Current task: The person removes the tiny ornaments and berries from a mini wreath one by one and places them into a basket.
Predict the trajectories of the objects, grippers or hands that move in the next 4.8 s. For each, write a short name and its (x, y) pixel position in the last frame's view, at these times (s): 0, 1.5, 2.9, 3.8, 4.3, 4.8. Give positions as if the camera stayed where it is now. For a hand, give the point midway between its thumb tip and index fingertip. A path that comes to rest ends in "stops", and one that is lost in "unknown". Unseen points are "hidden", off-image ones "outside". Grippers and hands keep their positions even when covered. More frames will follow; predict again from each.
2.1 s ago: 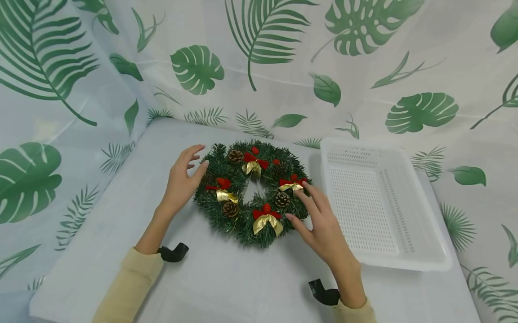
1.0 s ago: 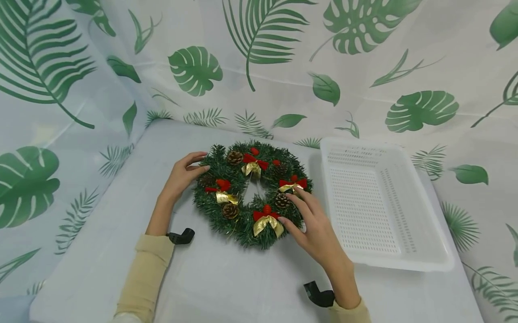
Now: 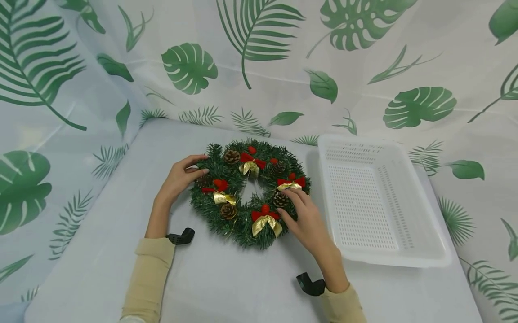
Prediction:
small pine cone: (280, 199) (286, 199) (306, 197) (325, 191) (338, 180) (344, 169)
right hand: (288, 200) (292, 196) (314, 197) (335, 195) (347, 183) (353, 171)

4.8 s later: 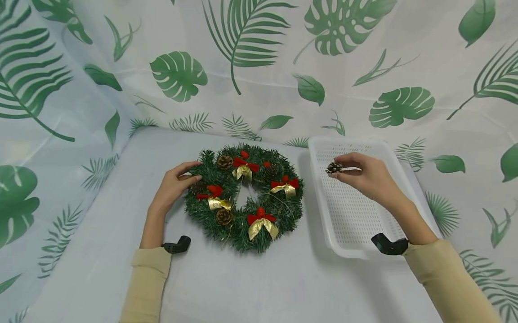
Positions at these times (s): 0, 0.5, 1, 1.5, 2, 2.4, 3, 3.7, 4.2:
small pine cone: (334, 169) (330, 165) (328, 161) (327, 162) (326, 163) (324, 164) stops
right hand: (343, 170) (336, 165) (334, 162) (334, 162) stops

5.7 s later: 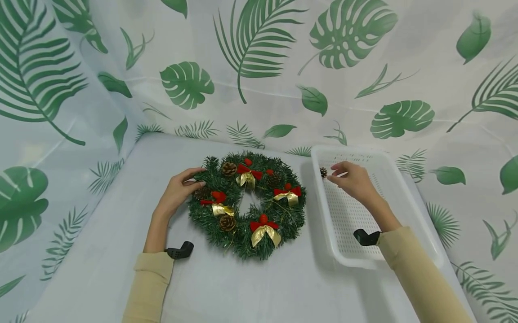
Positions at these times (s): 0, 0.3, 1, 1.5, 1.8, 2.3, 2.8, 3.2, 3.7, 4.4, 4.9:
right hand: (338, 174) (337, 176) (335, 183) (323, 190) (313, 198) (290, 207) (268, 214) (250, 217) (236, 221) (232, 224) (231, 223)

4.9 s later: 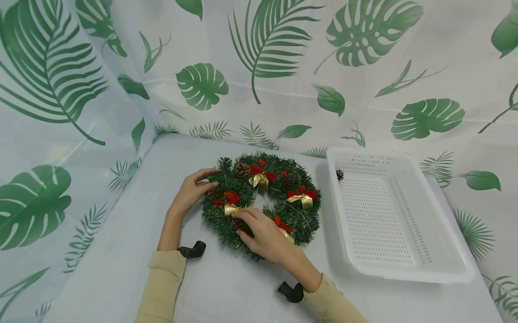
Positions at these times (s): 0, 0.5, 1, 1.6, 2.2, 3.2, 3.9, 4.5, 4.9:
small pine cone: (240, 224) (242, 220) (245, 217) (254, 216) (262, 214) (276, 209) (292, 203) (309, 198) (316, 194)
right hand: (243, 224) (245, 221) (249, 218) (257, 216) (264, 215) (280, 210) (296, 206) (315, 200) (321, 198)

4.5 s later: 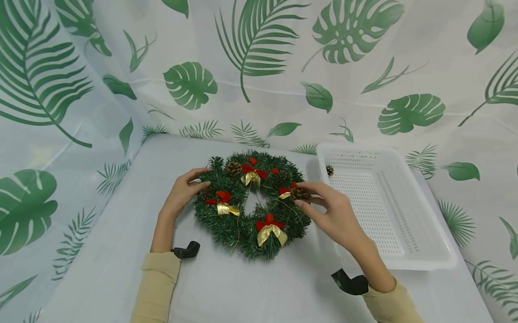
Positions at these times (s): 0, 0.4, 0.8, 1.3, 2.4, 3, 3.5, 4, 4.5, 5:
small pine cone: (300, 194) (307, 190) (312, 189) (321, 185) (334, 178) (342, 173) (343, 170) stops
right hand: (306, 196) (312, 193) (316, 191) (328, 185) (341, 177) (349, 171) (352, 168) stops

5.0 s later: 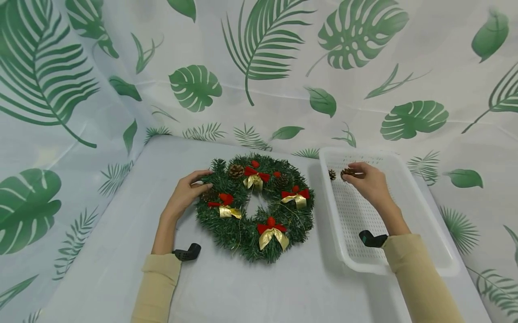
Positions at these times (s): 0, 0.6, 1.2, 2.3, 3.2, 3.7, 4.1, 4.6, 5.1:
right hand: (354, 170) (352, 171) (350, 171) (349, 172) (351, 174) (354, 175) (354, 176) (349, 177) (342, 179)

